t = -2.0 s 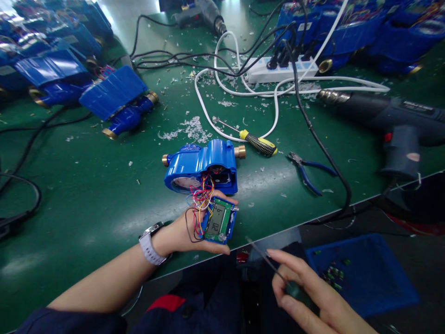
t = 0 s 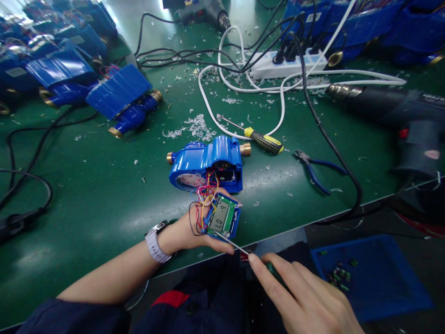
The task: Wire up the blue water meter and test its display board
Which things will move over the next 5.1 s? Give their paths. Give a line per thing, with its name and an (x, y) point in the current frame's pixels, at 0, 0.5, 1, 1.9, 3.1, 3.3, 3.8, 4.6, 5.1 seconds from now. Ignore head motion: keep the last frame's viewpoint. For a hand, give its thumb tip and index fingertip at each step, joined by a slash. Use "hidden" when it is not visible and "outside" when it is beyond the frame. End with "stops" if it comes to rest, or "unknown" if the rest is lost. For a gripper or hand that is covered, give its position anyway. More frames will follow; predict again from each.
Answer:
dark green-handled screwdriver: (256, 258) (254, 257) (251, 263) (248, 258) (246, 256) (246, 254) (244, 253) (245, 253) (247, 257)
left hand: (231, 255)/(233, 203) (233, 254)/(231, 198) (228, 257)/(233, 203) (228, 257)/(231, 201) (227, 259)/(232, 203) (227, 253)/(230, 201) (227, 254)/(232, 202) (223, 261)/(235, 202) (224, 259)/(233, 202)
right hand: (286, 285)/(250, 258) (280, 279)/(250, 254) (276, 286)/(244, 259) (271, 278)/(243, 254) (270, 281)/(242, 256) (270, 278)/(241, 253) (264, 270)/(236, 251) (267, 272)/(236, 252) (270, 277)/(240, 254)

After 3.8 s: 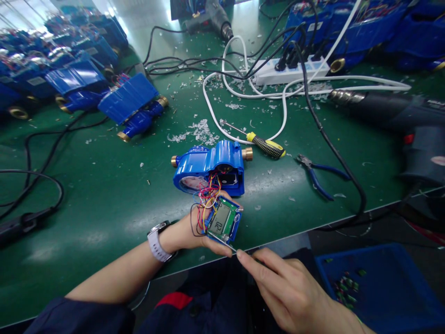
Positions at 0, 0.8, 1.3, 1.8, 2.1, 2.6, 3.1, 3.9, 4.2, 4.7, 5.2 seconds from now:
blue water meter with open housing: (211, 168) (211, 168) (211, 168) (211, 168) (211, 168) (211, 168) (212, 169) (217, 163) stops
green LCD display board in blue holder: (223, 221) (223, 222) (223, 221) (224, 222) (224, 223) (224, 224) (221, 225) (202, 204) (204, 205) (196, 205) (194, 198)
dark green-handled screwdriver: (245, 257) (246, 257) (248, 261) (247, 262) (249, 265) (245, 260) (241, 262) (267, 225) (246, 207) (224, 190) (218, 183)
left hand: (228, 257)/(234, 206) (224, 264)/(237, 206) (225, 262)/(235, 206) (226, 262)/(235, 205) (226, 261)/(236, 206) (225, 263)/(236, 196) (221, 264)/(238, 196) (188, 205)/(200, 185) (188, 200)/(191, 183) (189, 199)/(193, 181) (213, 212)/(182, 180)
right hand: (265, 275)/(237, 254) (268, 277)/(237, 256) (271, 281)/(241, 258) (274, 283)/(241, 259) (281, 287)/(244, 265) (268, 283)/(238, 257) (264, 279)/(233, 257) (274, 232)/(257, 220) (259, 215)/(235, 207) (238, 195)/(218, 190) (234, 190)/(213, 183)

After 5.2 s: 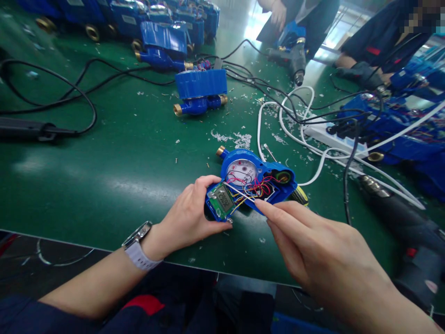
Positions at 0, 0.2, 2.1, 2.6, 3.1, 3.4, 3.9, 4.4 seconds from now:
dark green-handled screwdriver: (263, 206) (270, 199) (242, 212) (248, 206) (249, 208) (250, 209) (244, 213) (255, 203)
left hand: (229, 224)/(221, 180) (225, 222)/(221, 178) (219, 225)/(221, 181) stops
right hand: (279, 222)/(256, 202) (287, 219)/(265, 197) (237, 228)/(237, 207) (272, 222)/(246, 206) unknown

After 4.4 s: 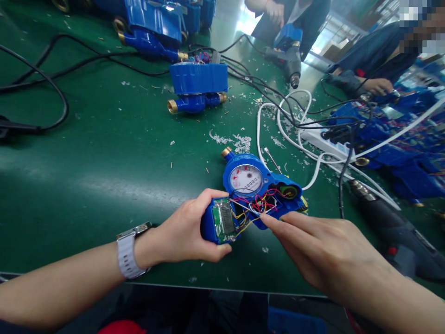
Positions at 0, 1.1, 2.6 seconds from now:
dark green-handled screwdriver: (267, 219) (264, 227) (286, 220)
right hand: (291, 232)/(262, 218) (277, 247)/(260, 231) (315, 237)/(279, 221)

